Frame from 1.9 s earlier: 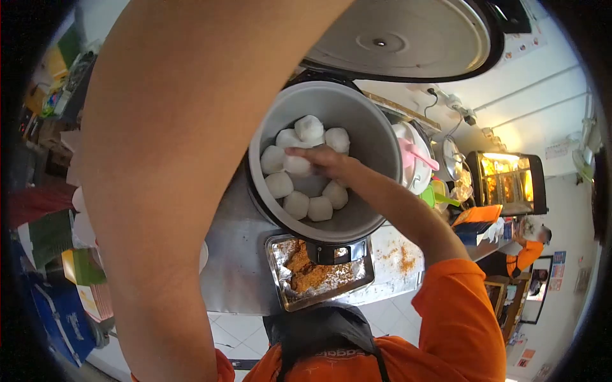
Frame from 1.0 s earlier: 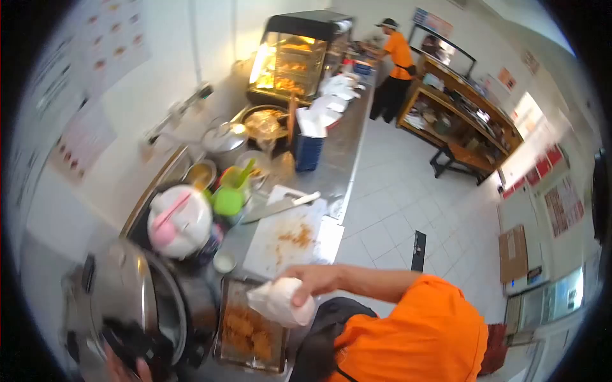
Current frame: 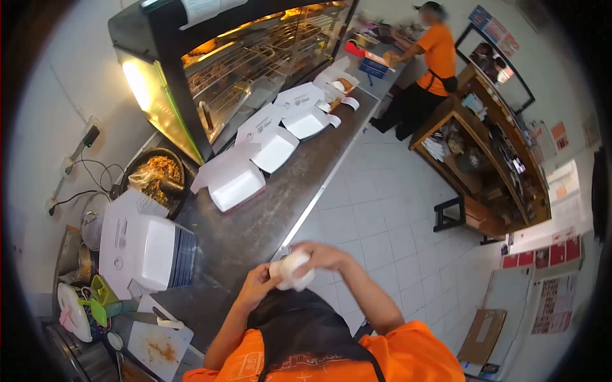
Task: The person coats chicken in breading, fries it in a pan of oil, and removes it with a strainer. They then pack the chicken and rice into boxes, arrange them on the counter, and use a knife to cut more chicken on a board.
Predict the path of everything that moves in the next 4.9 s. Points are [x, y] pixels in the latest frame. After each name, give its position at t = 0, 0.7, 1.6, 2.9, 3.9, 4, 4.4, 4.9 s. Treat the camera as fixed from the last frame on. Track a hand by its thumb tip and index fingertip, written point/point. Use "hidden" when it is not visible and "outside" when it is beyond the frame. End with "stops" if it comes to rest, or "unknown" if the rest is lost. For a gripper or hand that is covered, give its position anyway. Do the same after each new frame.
wrapped rice ball: [299, 268] [297, 125] [297, 125] [297, 125] [297, 125] [297, 125] [297, 125] hidden
wrapped rice ball: [281, 273] [295, 96] [282, 129] hidden hidden hidden [249, 197] hidden
stack of blue takeaway boxes: [161, 253] [161, 253] [161, 253] [161, 253] [148, 283] [148, 288] [160, 275] [165, 275]
blue and white takeaway box: hidden hidden hidden hidden hidden hidden [151, 302] [213, 286]
left hand: [279, 277]/[278, 267] [281, 142]/[279, 146] [262, 169]/[257, 170] [292, 381]/outside [169, 330]/[143, 332] [169, 330]/[142, 332] [175, 309]/[155, 307] [182, 303]/[155, 304]
right hand: [296, 271]/[288, 257] [282, 128]/[283, 137] [277, 167]/[262, 153] [223, 274]/[222, 264] [143, 323]/[148, 319] [140, 322]/[145, 317] [144, 313]/[149, 310] [216, 293]/[214, 289]

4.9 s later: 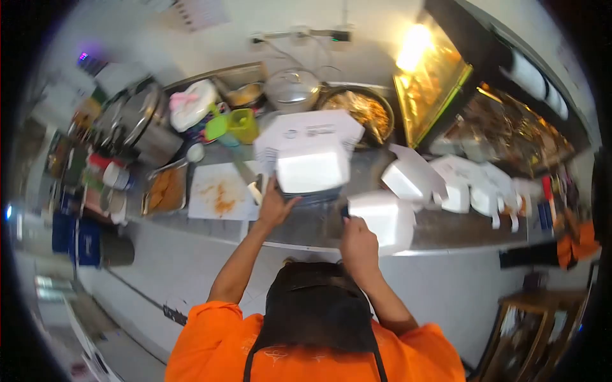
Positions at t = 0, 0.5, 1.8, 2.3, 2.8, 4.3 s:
rice cooker lid: [139, 115] [139, 115] [131, 114] [118, 86] [123, 83] [153, 104]
wrapped rice ball: hidden hidden hidden [107, 138] [141, 142] [443, 242]
blue and white takeaway box: [380, 222] [360, 208] [242, 183] hidden hidden [385, 220]
left hand: [299, 199]/[279, 176] [170, 172]/[165, 166] [104, 142]/[107, 134] [81, 88]/[83, 76] [81, 87]/[86, 79] [352, 216]/[354, 212]
right hand: [349, 225]/[350, 221] [338, 233]/[353, 233] [162, 201]/[169, 206] [111, 134]/[114, 132] [136, 144]/[140, 143] [435, 246]/[449, 241]

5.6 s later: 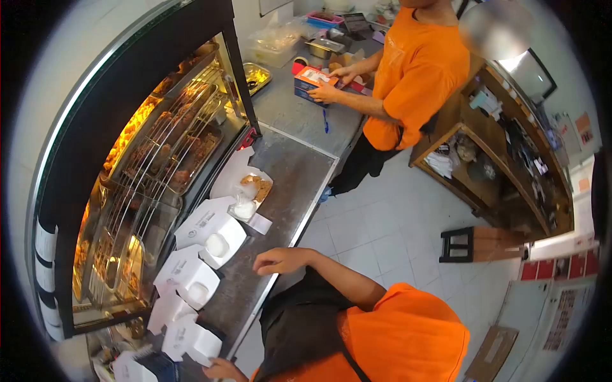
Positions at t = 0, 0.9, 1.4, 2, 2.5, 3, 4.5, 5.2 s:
left hand: [209, 353]/[204, 361] [222, 279]/[213, 273] [227, 276]/[219, 273] [252, 272]/[251, 275] [251, 275]/[246, 273] [252, 268]/[243, 266] [289, 323]/[279, 326] unknown
right hand: [261, 274]/[257, 270] [260, 251]/[259, 248] [285, 235]/[285, 234] [286, 228]/[285, 229] [285, 234]/[286, 234] [291, 217]/[291, 218] [346, 142]/[341, 144] [361, 129]/[353, 128]

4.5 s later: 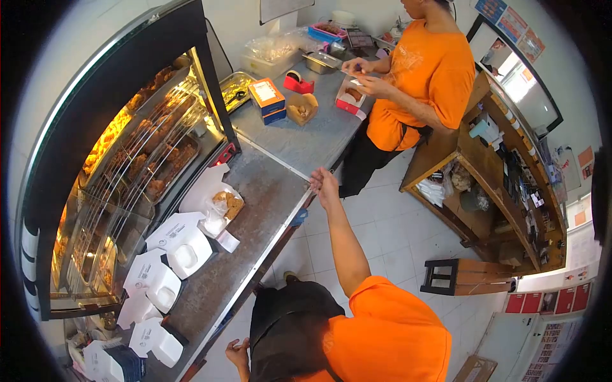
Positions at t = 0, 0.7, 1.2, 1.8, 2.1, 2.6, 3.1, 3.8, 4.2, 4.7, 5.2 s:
small orange packet: hidden hidden hidden hidden hidden [330, 114] [296, 157] [292, 155] [236, 381] outside outside
right hand: [322, 168]/[317, 170] [338, 158]/[330, 155] [308, 193]/[304, 193] [318, 188]/[312, 187] [315, 200]/[310, 199] [317, 189]/[313, 187] [298, 150]/[304, 153] [294, 167]/[301, 168] [240, 369]/[238, 364] outside outside

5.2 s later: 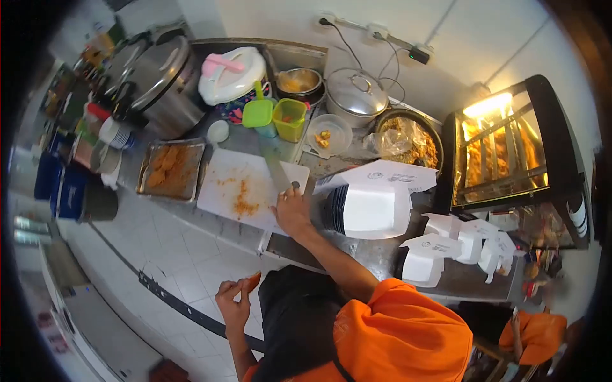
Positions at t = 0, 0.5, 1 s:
small orange packet: [251, 282] [278, 229] [299, 188]
left hand: [247, 283]/[245, 280] [283, 204]/[281, 205] [268, 192]/[266, 186]
right hand: [279, 208]/[282, 197] [265, 236]/[271, 228] [249, 256]/[259, 256]

